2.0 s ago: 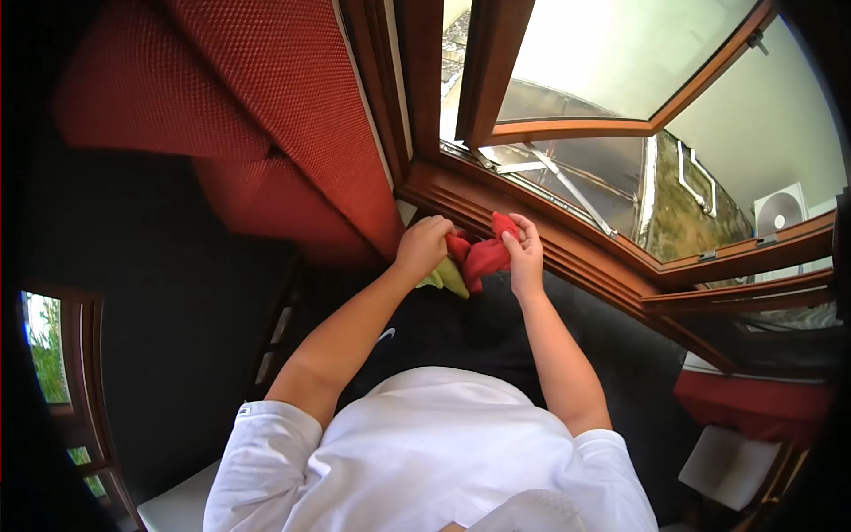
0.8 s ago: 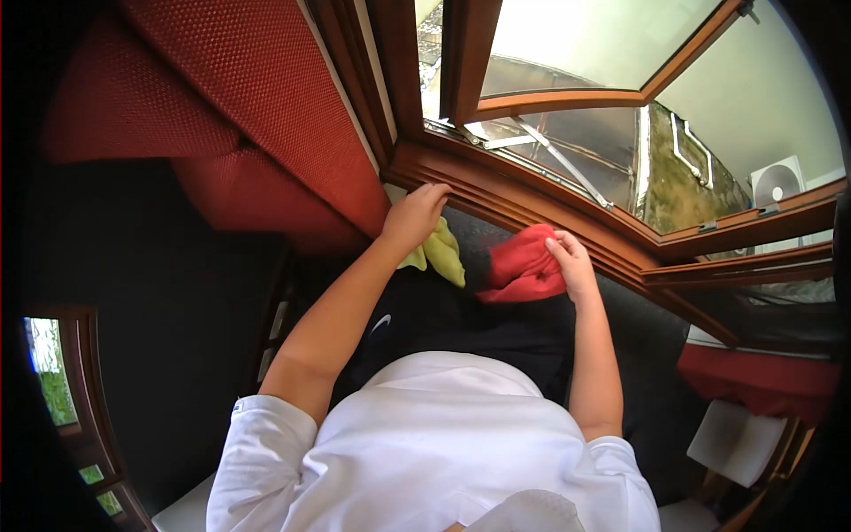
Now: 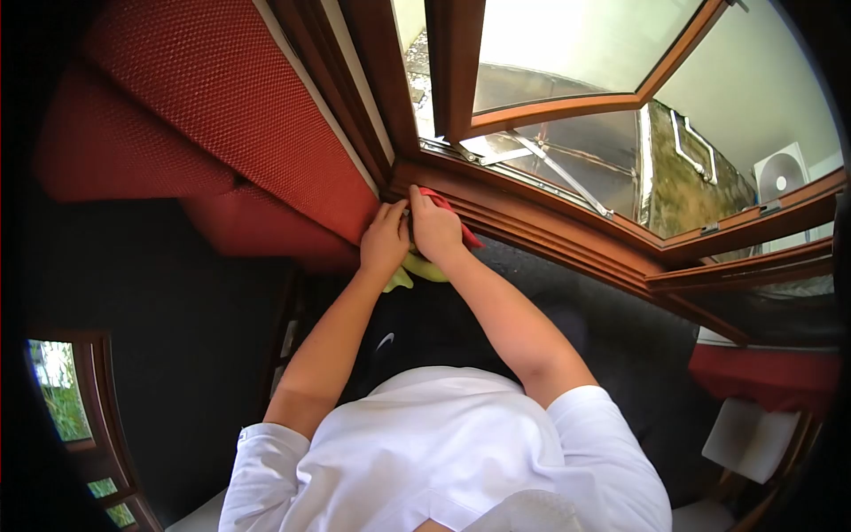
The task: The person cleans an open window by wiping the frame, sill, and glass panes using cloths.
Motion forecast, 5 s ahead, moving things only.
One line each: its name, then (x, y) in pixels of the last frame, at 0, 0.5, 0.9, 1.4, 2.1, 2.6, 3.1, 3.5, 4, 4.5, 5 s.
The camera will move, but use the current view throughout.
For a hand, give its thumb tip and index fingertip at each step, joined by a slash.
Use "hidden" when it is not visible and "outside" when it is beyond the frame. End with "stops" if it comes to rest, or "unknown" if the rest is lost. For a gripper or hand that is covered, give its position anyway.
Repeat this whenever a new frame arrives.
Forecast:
red cloth: (452, 219) (532, 273) (619, 307) (618, 295) (578, 265) (540, 226) (496, 206) (520, 209) (548, 232) (436, 169) (438, 166)
yellow-green cloth: (414, 270) (475, 282) (533, 303) (522, 298) (485, 285) (473, 262) (440, 240) (453, 240) (512, 269) (439, 265) (439, 255)
left hand: (404, 219)/(406, 200) (499, 242)/(506, 229) (567, 266)/(574, 259) (557, 260)/(565, 250) (499, 236)/(502, 218) (474, 222)/(480, 190) (454, 218)/(467, 170) (477, 211)/(496, 170) (499, 229)/(524, 201) (407, 225)/(422, 189) (418, 219)/(430, 178)
right hand: (415, 216)/(417, 186) (557, 261)/(560, 240) (645, 301)/(653, 284) (625, 289)/(636, 265) (625, 242)/(634, 229) (523, 232)/(552, 207) (514, 176)/(520, 153) (546, 166)/(548, 161) (549, 234)/(564, 220) (422, 205)/(424, 169) (426, 198)/(428, 178)

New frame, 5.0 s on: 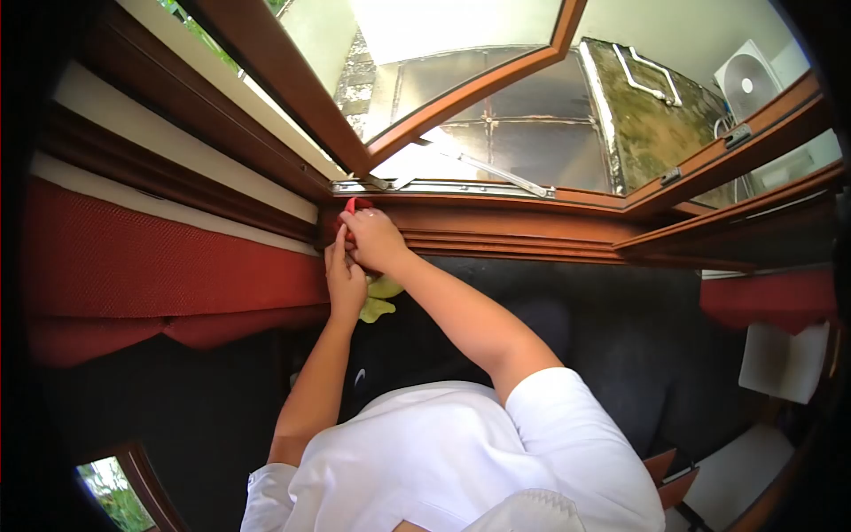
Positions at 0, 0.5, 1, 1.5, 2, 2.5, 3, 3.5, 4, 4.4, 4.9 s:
red cloth: (352, 207) (517, 254) (592, 250) (487, 234) (375, 228) (404, 226) (552, 226) (516, 240) (430, 224) (450, 233) (474, 238)
yellow-green cloth: (379, 295) (455, 294) (475, 290) (442, 285) (359, 278) (387, 282) (487, 282) (463, 285) (430, 324) (424, 287) (406, 249)
left hand: (349, 266)/(345, 225) (429, 258)/(447, 224) (467, 242)/(489, 215) (409, 247)/(418, 207) (333, 267)/(311, 229) (371, 261)/(354, 219) (462, 263)/(488, 228) (430, 262)/(453, 218) (431, 295)/(453, 273) (411, 252)/(423, 215) (363, 180)/(353, 152)
right hand: (351, 243)/(346, 224) (531, 243)/(534, 221) (603, 211)/(608, 197) (452, 243)/(438, 216) (317, 233)/(310, 214) (363, 238)/(359, 220) (557, 239)/(560, 225) (451, 231)/(455, 216) (443, 198)/(438, 174) (478, 234)/(475, 215) (399, 274)/(416, 198)

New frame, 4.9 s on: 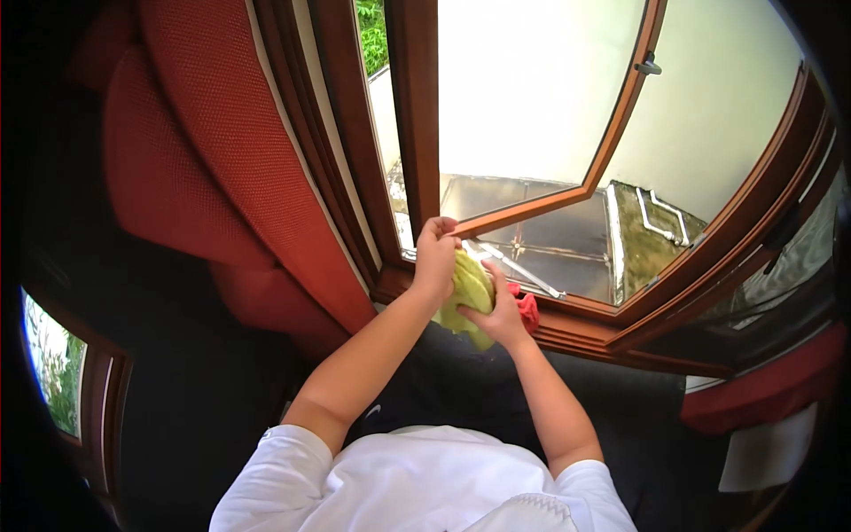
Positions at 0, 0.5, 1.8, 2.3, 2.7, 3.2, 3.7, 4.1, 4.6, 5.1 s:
yellow-green cloth: (468, 293) (511, 47) outside hidden outside outside outside outside outside outside
left hand: (455, 241)/(454, 222) (527, 73)/(496, 28) unknown
right hand: (458, 309)/(482, 263) (519, 73)/(526, 43) unknown

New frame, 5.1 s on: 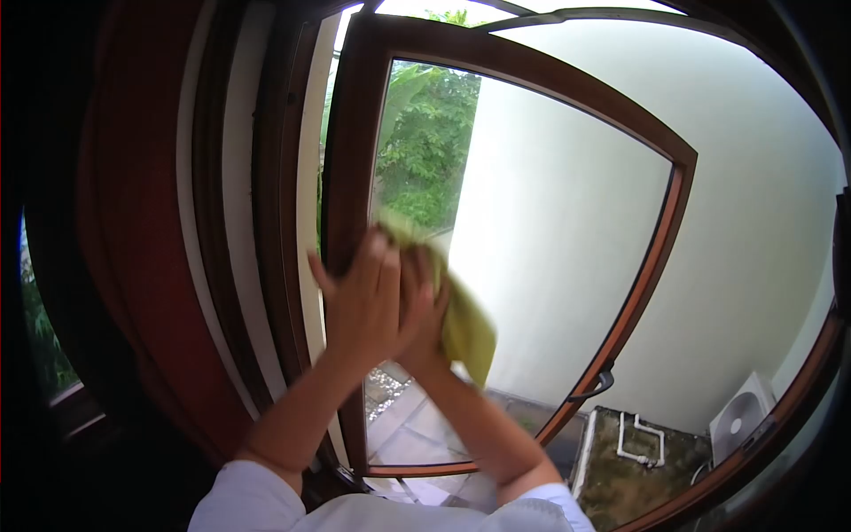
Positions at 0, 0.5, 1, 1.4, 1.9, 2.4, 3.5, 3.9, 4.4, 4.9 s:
yellow-green cloth: (441, 303) (477, 272) (491, 375) (531, 248) (506, 401) (578, 284) (584, 350) (571, 386) (583, 366) (562, 403)
left hand: (424, 286)/(392, 250) (466, 256)/(445, 201) (510, 374)/(503, 339) (555, 236)/(552, 185) (523, 409)/(537, 384) (605, 276)/(609, 237) (588, 380)/(610, 337) (568, 413)/(586, 381) (576, 375)/(596, 360) (557, 424)/(570, 392)
right hand: (377, 300)/(391, 255) (415, 274)/(434, 217) (512, 372)/(513, 340) (491, 235)/(526, 196) (481, 402)/(508, 384) (544, 266)/(575, 240) (567, 347)/(586, 338) (540, 389)/(558, 384) (564, 350)/(583, 344) (551, 403)/(564, 400)

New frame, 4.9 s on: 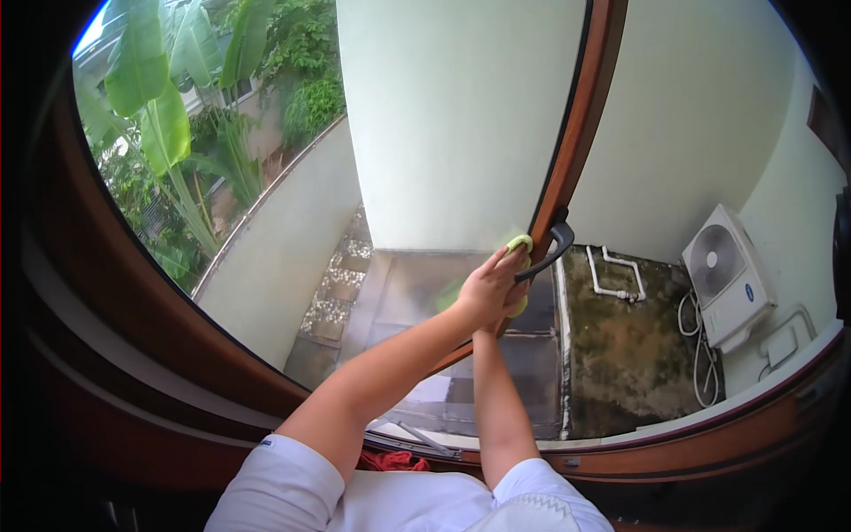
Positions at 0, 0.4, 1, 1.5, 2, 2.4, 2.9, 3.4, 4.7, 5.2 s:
yellow-green cloth: (513, 275) (529, 274) (543, 253) (492, 289) (470, 324) (453, 323) (414, 363) (373, 316) (278, 275) (371, 388)
left hand: (515, 303)/(519, 259) (532, 310)/(520, 238) (538, 277)/(552, 247) (503, 326)/(514, 287) (484, 354)/(496, 327) (475, 358)/(478, 324) (436, 395)/(424, 361) (386, 368)/(333, 333) (332, 344)/(245, 302) (388, 424)/(354, 407)
right hand: (498, 279)/(516, 268) (548, 290)/(548, 275) (516, 269)/(500, 256) (470, 289)/(474, 278) (457, 321)/(465, 308) (440, 340)/(450, 324) (398, 376)/(406, 359) (333, 343)/(342, 315) (246, 309)/(241, 283) (367, 409)/(354, 403)

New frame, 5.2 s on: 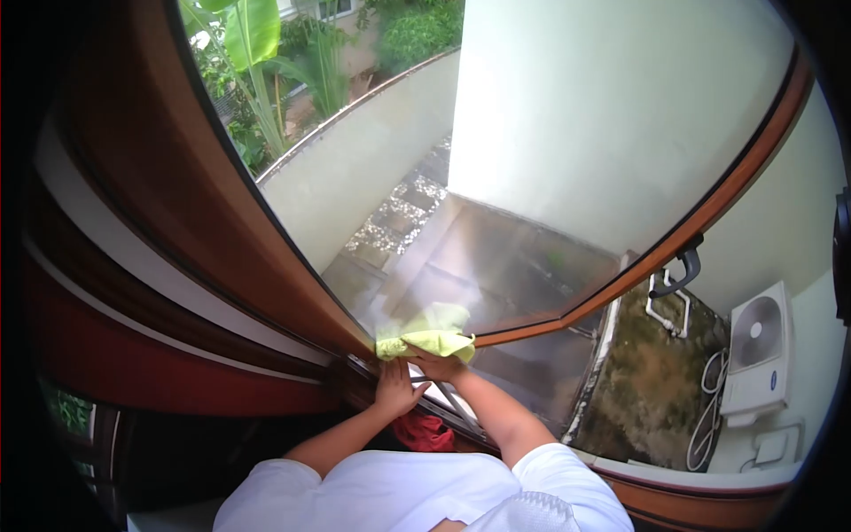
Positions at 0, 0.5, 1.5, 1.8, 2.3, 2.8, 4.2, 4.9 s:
yellow-green cloth: (425, 343) (502, 332) (439, 319) (434, 272) (425, 310) outside (424, 341) hidden
left hand: (431, 386)/(399, 357) (494, 379)/(475, 347) (441, 363)/(409, 326) (430, 332)/(386, 290) (423, 368)/(390, 326) (401, 228)/(181, 44) (430, 388)/(401, 348) unknown
right hand: (413, 364)/(402, 354) (494, 356)/(484, 350) (414, 329)/(412, 321) (383, 294)/(379, 279) (391, 326)/(383, 312) (241, 46)/outside (404, 350)/(396, 342) unknown

